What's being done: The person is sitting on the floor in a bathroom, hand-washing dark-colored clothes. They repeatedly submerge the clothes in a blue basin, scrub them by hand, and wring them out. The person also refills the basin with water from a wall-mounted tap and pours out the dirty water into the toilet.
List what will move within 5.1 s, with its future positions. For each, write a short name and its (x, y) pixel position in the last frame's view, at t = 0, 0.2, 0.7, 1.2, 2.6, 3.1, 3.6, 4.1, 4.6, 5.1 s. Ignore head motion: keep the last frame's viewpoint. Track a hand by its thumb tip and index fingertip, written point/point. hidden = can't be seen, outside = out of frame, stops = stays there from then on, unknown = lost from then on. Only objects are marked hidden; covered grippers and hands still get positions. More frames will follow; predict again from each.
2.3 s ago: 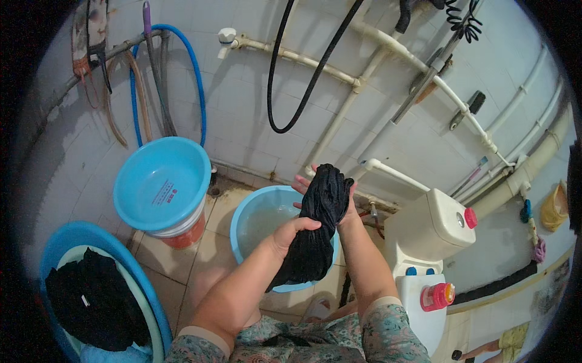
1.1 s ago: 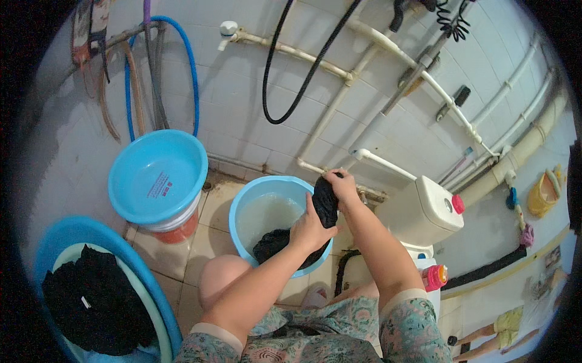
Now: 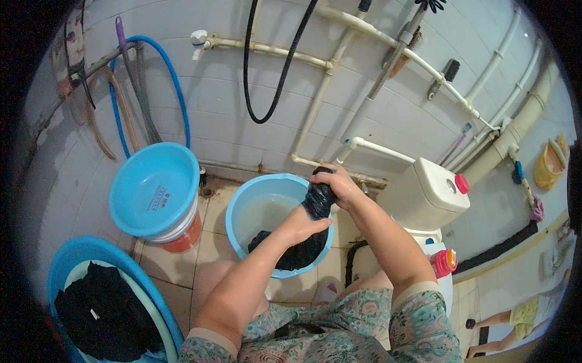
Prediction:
wet black garment: (311, 231) (312, 238) (297, 219) (281, 198) (322, 214) (342, 175) (332, 166) (306, 194) (295, 194) (293, 213)
left hand: (330, 222)/(324, 209) (332, 223)/(322, 212) (305, 205)/(295, 194) (264, 177)/(276, 179) (300, 238)/(326, 216) (283, 207)/(307, 235) (265, 183)/(281, 181) (290, 199)/(284, 195) (331, 238)/(329, 233) (337, 253)/(336, 247)
right hand: (314, 177)/(315, 177) (313, 184)/(314, 182) (324, 190)/(325, 185) (306, 226)/(255, 231) (339, 181)/(317, 182) (369, 162)/(351, 153) (348, 176)/(337, 158) (321, 180)/(308, 181) (302, 197)/(295, 192) (298, 225)/(297, 219)

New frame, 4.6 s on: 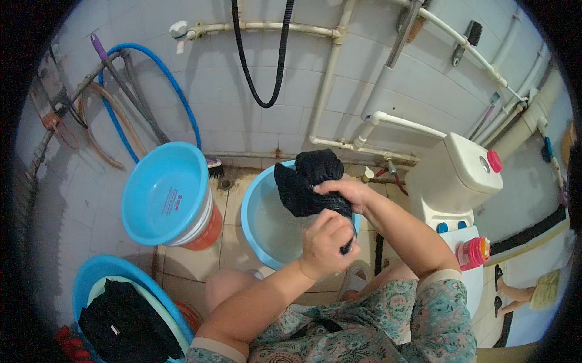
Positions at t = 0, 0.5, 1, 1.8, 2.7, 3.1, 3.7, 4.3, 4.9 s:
wet black garment: (309, 188) (310, 206) (343, 201) (326, 206) (337, 206) (341, 200) (343, 217) (327, 202) (336, 210)
left hand: (352, 238)/(349, 233) (361, 251)/(359, 244) (331, 207)/(343, 210) (316, 192)/(334, 192) (330, 200)/(348, 204) (341, 205)/(340, 210) (338, 197)/(352, 203) (306, 187)/(338, 186) (318, 196)/(348, 203)
right hand: (318, 189)/(310, 183) (317, 218)/(317, 210) (342, 184)/(338, 185) (368, 191)/(356, 193) (361, 159)/(344, 158) (335, 165)/(332, 149) (333, 171)/(327, 155) (346, 196)/(323, 211) (378, 149)/(344, 137)

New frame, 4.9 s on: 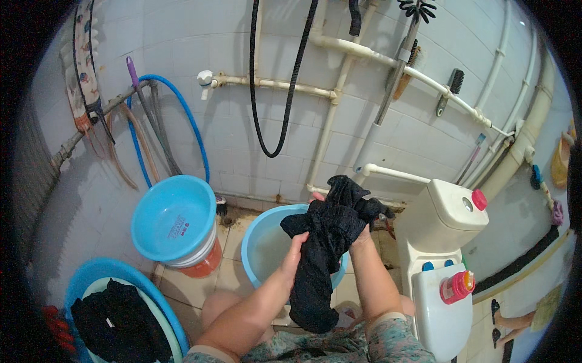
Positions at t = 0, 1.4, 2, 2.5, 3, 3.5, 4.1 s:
wet black garment: (324, 245) (327, 241) (329, 266) (323, 259) (320, 252) (322, 262) (316, 262)
left hand: (308, 232)/(334, 240) (330, 234)/(312, 233) (330, 239)/(344, 246) (313, 237)/(333, 239) (317, 228)/(337, 236) (335, 239)/(326, 227) (327, 235)/(310, 227)
right hand: (361, 195)/(333, 186) (314, 227)/(316, 216) (344, 195)/(335, 190) (355, 202)/(312, 199) (358, 183)/(328, 189) (324, 196)/(326, 200) (306, 200)/(316, 190)

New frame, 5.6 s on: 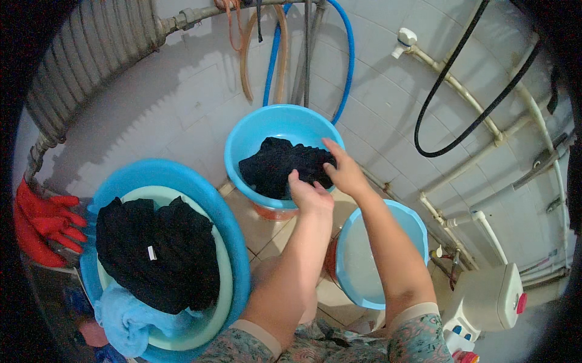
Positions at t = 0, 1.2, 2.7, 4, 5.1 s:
wet black garment: (280, 167) (336, 195) stops
pink detergent jar: (466, 358) (466, 358) (475, 357) (522, 295) (522, 295)
white toilet lid: (459, 347) (459, 347) (459, 347) outside outside
left hand: (294, 170)/(301, 164) (403, 265)/(407, 260) (415, 268)/(416, 264) (409, 279)/(412, 276) outside
right hand: (327, 166)/(325, 145) (419, 305)/(421, 294) (468, 362)/(475, 360) outside outside

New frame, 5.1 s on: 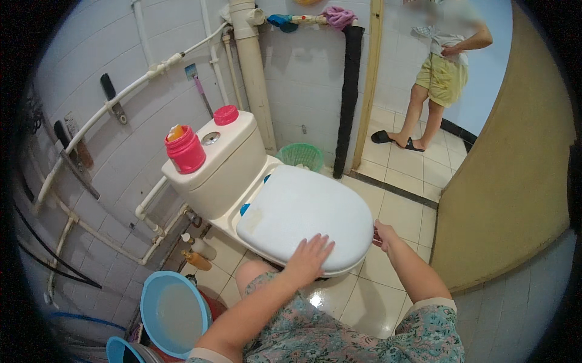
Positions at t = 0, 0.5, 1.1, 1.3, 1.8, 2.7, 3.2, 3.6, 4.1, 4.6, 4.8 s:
light blue basin with M mark: (176, 314) (176, 314) (176, 314) (176, 314) (176, 314) (176, 314) (182, 315) (179, 312) (198, 304) (333, 238) (359, 228)
white toilet lid: (306, 217) (304, 218) (311, 213) (309, 204) (262, 142) (228, 153) stops
left hand: (321, 269)/(330, 243) (329, 275)/(345, 249) (335, 266)/(350, 245) (331, 255)/(344, 233) (231, 183)/(227, 153) (164, 212)/(150, 195) (167, 339)/(161, 341) (162, 337)/(158, 335) (159, 324)/(158, 312) (272, 262)/(276, 263) (299, 248)/(303, 254)
right hand: (373, 219)/(368, 228) (372, 221)/(369, 219) (371, 211)/(371, 210) (372, 187)/(374, 184) (288, 110)/(297, 101) (258, 225)/(257, 217) (199, 294)/(202, 281) (204, 289)/(203, 277) (262, 256)/(254, 236) (402, 183)/(396, 182) (417, 172)/(408, 166)

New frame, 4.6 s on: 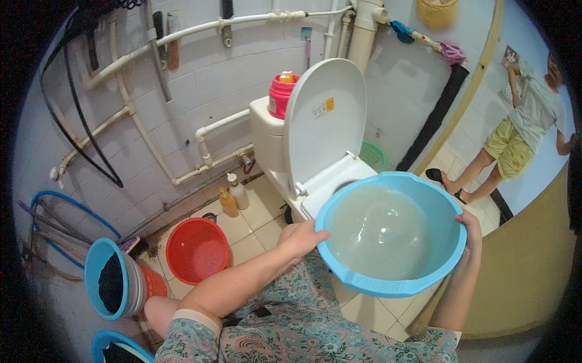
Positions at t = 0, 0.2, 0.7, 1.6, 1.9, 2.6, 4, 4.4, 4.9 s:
light blue basin with M mark: (390, 234) (409, 236) (416, 235) (403, 237) (412, 231) (428, 232) (439, 194) (432, 171) (410, 175)
left hand: (326, 232)/(327, 235) (353, 231)/(352, 238) (364, 235)/(363, 241) (365, 221)/(362, 217) (362, 226)/(361, 231) (377, 254)/(379, 262) (336, 231)/(339, 226) (314, 222)/(318, 217) (299, 223)/(303, 219)
right hand: (458, 215)/(454, 212) (469, 214)/(464, 207) (476, 213)/(472, 202) (452, 252)/(449, 245) (469, 226)/(465, 216) (479, 193)/(473, 186) (472, 162)/(471, 157) (469, 163)/(472, 158) (458, 163)/(460, 160)

